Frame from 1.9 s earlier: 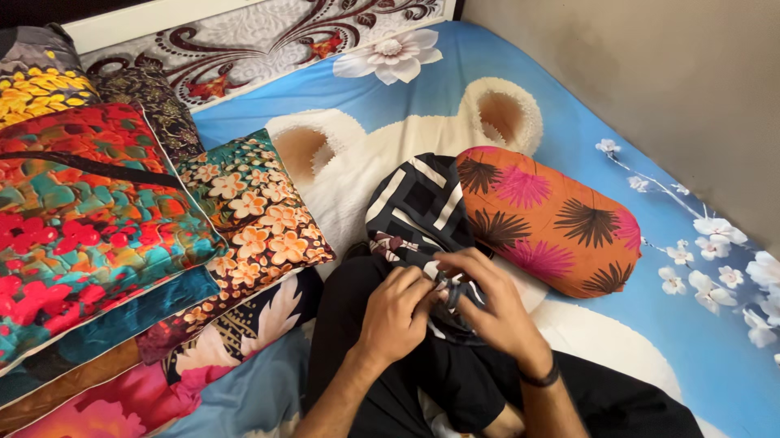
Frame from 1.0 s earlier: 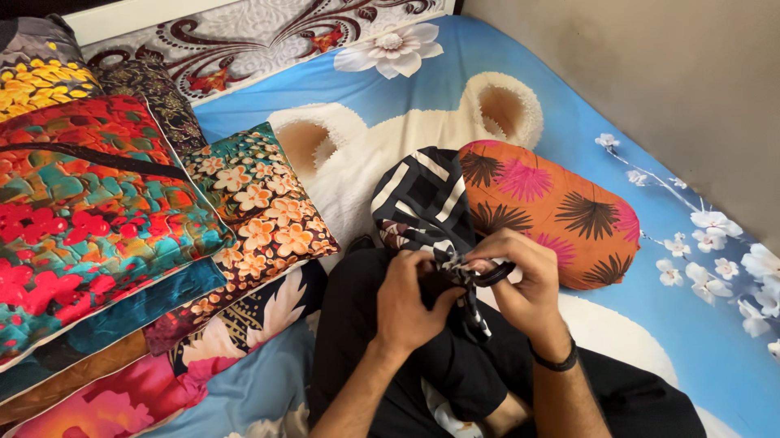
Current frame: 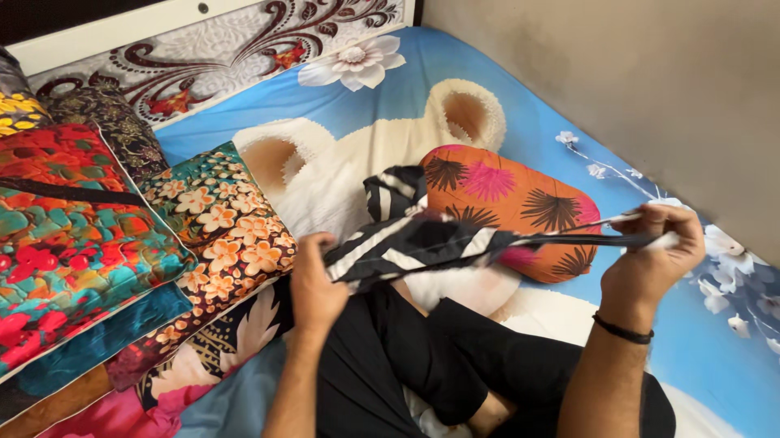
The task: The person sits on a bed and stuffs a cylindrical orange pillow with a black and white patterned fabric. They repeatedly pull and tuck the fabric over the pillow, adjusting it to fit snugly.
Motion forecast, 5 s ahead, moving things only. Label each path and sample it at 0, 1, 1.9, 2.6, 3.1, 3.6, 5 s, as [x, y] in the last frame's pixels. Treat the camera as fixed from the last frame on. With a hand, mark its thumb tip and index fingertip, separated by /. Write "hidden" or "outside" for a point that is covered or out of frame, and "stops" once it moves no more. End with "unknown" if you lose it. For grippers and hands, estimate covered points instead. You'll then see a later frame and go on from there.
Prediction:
black and white patterned pillow cover: [414, 237] [399, 241] [487, 207] [499, 263] [481, 246] [486, 248] [474, 284]
left hand: [338, 272]/[329, 238] [375, 238]/[373, 225] [378, 197]/[378, 173] [489, 312]/[500, 236] [408, 210]/[420, 200] [410, 231]/[415, 221] [420, 276]/[420, 258]
right hand: [658, 203]/[647, 217] [388, 338]/[393, 300] [543, 255]/[548, 243] [521, 298]/[498, 272] [559, 286]/[544, 268] [565, 253]/[577, 257] [515, 318]/[527, 284]

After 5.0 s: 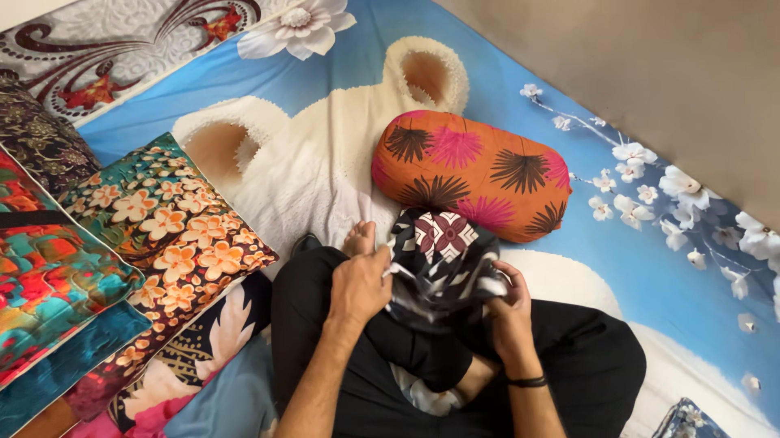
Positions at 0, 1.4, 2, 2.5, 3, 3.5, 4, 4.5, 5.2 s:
black and white patterned pillow cover: [444, 268] [385, 111] [406, 124] [406, 124] [403, 111] [409, 122] [403, 127] [394, 127] [394, 77]
orange cylindrical pillow with leaf print: [472, 175] [480, 192] [440, 248] [439, 246] [432, 239] stops
left hand: [386, 265]/[384, 246] [377, 176]/[369, 179] [362, 163]/[362, 167] [364, 157]/[350, 148] [387, 116]/[393, 105] [393, 139]/[389, 131] [371, 125]/[373, 123] [373, 104]/[361, 112] outside
right hand: [488, 295]/[498, 260] [482, 137]/[495, 136] [507, 236]/[502, 241] [478, 194]/[494, 171] [457, 139]/[465, 127] [466, 124]/[466, 107] [458, 156]/[458, 145] [452, 137]/[449, 119] outside

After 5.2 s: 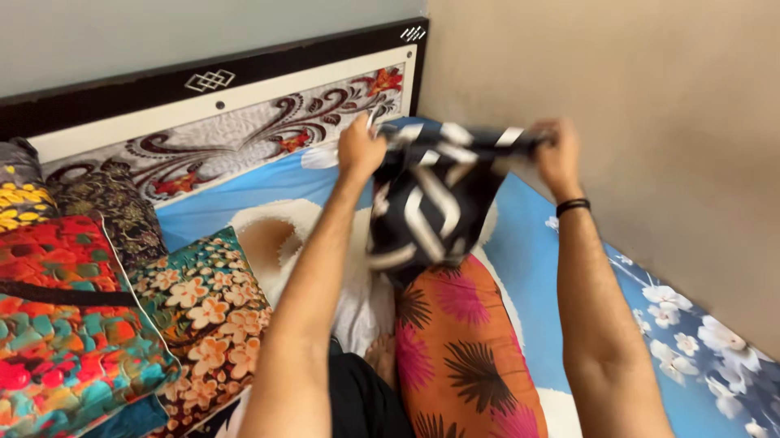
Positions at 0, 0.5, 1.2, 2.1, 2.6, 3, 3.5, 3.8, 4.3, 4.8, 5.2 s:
black and white patterned pillow cover: [436, 195] [427, 201] [440, 218] [448, 222] [447, 226] [448, 226] [450, 220] [450, 220] [449, 219] [452, 220] [456, 224]
orange cylindrical pillow with leaf print: [466, 359] [466, 359] [473, 352] [485, 358] [486, 362] [480, 359] [481, 354] [481, 352] [479, 352] [480, 346] [483, 342]
left hand: [376, 133]/[376, 112] [384, 229]/[372, 214] [428, 253]/[423, 242] [454, 272]/[449, 265] [437, 272]/[438, 264] [435, 262]/[436, 262] [446, 248]/[440, 240] [449, 252]/[452, 232] [456, 244]/[454, 236] [466, 249]/[466, 244] [462, 256]/[467, 248]
right hand: [549, 136]/[539, 117] [492, 232]/[488, 218] [516, 276]/[511, 271] [521, 306]/[512, 304] [544, 305]/[527, 305] [520, 291]/[522, 286] [521, 268]/[519, 266] [520, 274]/[515, 273] [521, 279]/[519, 276] [509, 266]/[516, 262] [520, 258]/[515, 244]

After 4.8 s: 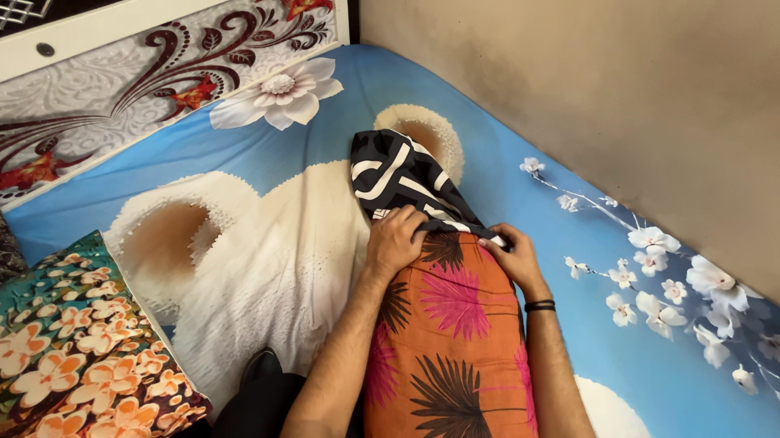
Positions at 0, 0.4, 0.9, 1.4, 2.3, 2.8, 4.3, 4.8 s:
black and white patterned pillow cover: [409, 185] [412, 192] [410, 193] [408, 207] [413, 203] [411, 204] [411, 218] [410, 219]
orange cylindrical pillow with leaf print: [448, 347] [450, 350] [445, 350] [439, 365] [445, 362] [449, 361] [448, 381] [440, 371]
left hand: [423, 229]/[423, 221] [419, 239]/[425, 229] [392, 240]/[396, 216] [375, 267]/[372, 249] [393, 252]/[387, 249] [384, 268]/[388, 253] [411, 279]/[415, 275] [375, 276]/[371, 255]
right hand: [482, 241]/[490, 234] [494, 239]/[486, 221] [467, 249]/[465, 242] [495, 270]/[499, 260] [524, 272]/[515, 264] [513, 280]/[517, 270] [498, 281]/[503, 278] [507, 282]/[505, 271]

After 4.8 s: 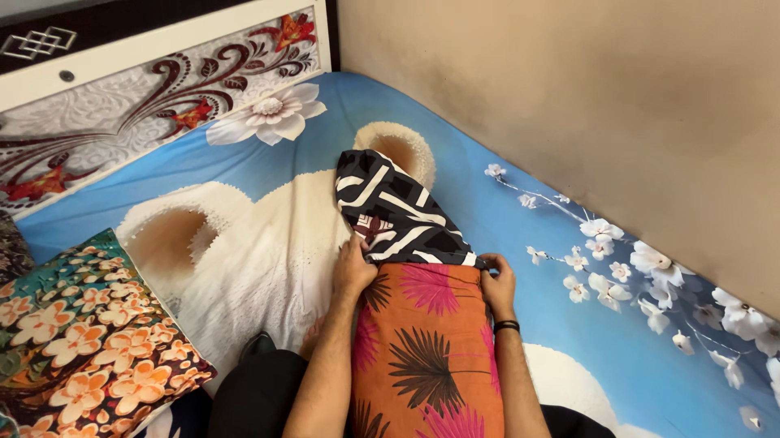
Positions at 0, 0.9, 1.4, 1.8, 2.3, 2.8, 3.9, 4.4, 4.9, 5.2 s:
black and white patterned pillow cover: [396, 213] [398, 223] [432, 236] [421, 236] [412, 233] [410, 234] [422, 253] [420, 247] [440, 259] [437, 260]
orange cylindrical pillow with leaf print: [427, 347] [434, 361] [447, 372] [446, 371] [436, 368] [440, 374] [443, 395] [445, 387] [445, 401] [447, 404]
left hand: [366, 264]/[362, 246] [366, 287]/[374, 277] [398, 282]/[395, 268] [390, 268]/[399, 254] [378, 276]/[373, 276] [374, 281]/[370, 269] [413, 307]/[404, 311] [396, 296]/[392, 284] [392, 321]/[387, 310] [411, 304]/[421, 295]
right hand: [483, 267]/[481, 257] [486, 288]/[483, 280] [476, 292]/[474, 281] [475, 292]/[474, 282] [480, 295]/[481, 287] [497, 293]/[502, 286] [515, 313]/[517, 310] [514, 317]/[514, 309] [536, 338]/[536, 324] [533, 319]/[534, 314]

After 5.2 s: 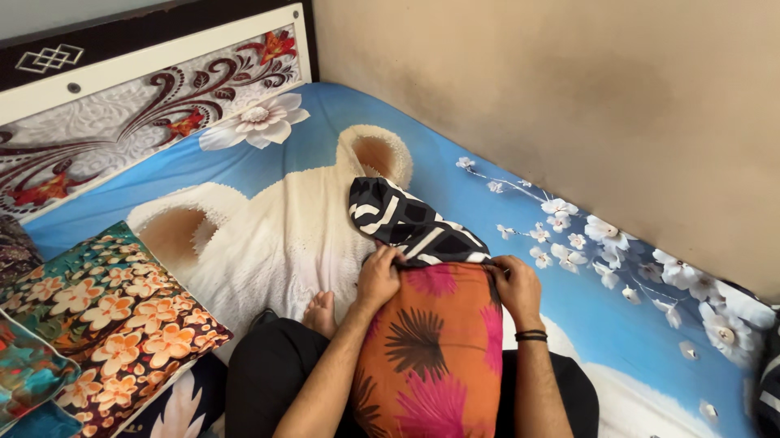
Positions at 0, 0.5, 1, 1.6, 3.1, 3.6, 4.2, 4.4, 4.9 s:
black and white patterned pillow cover: [412, 226] [418, 235] [420, 239] [435, 228] [407, 236] [409, 244] [409, 245] [421, 236] [417, 251]
orange cylindrical pillow with leaf print: [427, 341] [431, 350] [424, 353] [436, 338] [414, 344] [419, 345] [414, 344] [431, 341] [409, 360]
left hand: [393, 266]/[401, 256] [435, 282]/[437, 282] [371, 278]/[374, 261] [403, 288]/[409, 280] [374, 279]/[377, 266] [352, 295]/[355, 276] [347, 297]/[352, 289] [365, 291]/[364, 276] [360, 306]/[352, 284]
right hand: [490, 265]/[490, 261] [495, 283]/[502, 280] [500, 304]/[499, 290] [498, 253]/[500, 252] [435, 258]/[430, 241] [459, 279]/[458, 265] [466, 290]/[462, 269] [479, 260]/[478, 238] [355, 283]/[348, 280]

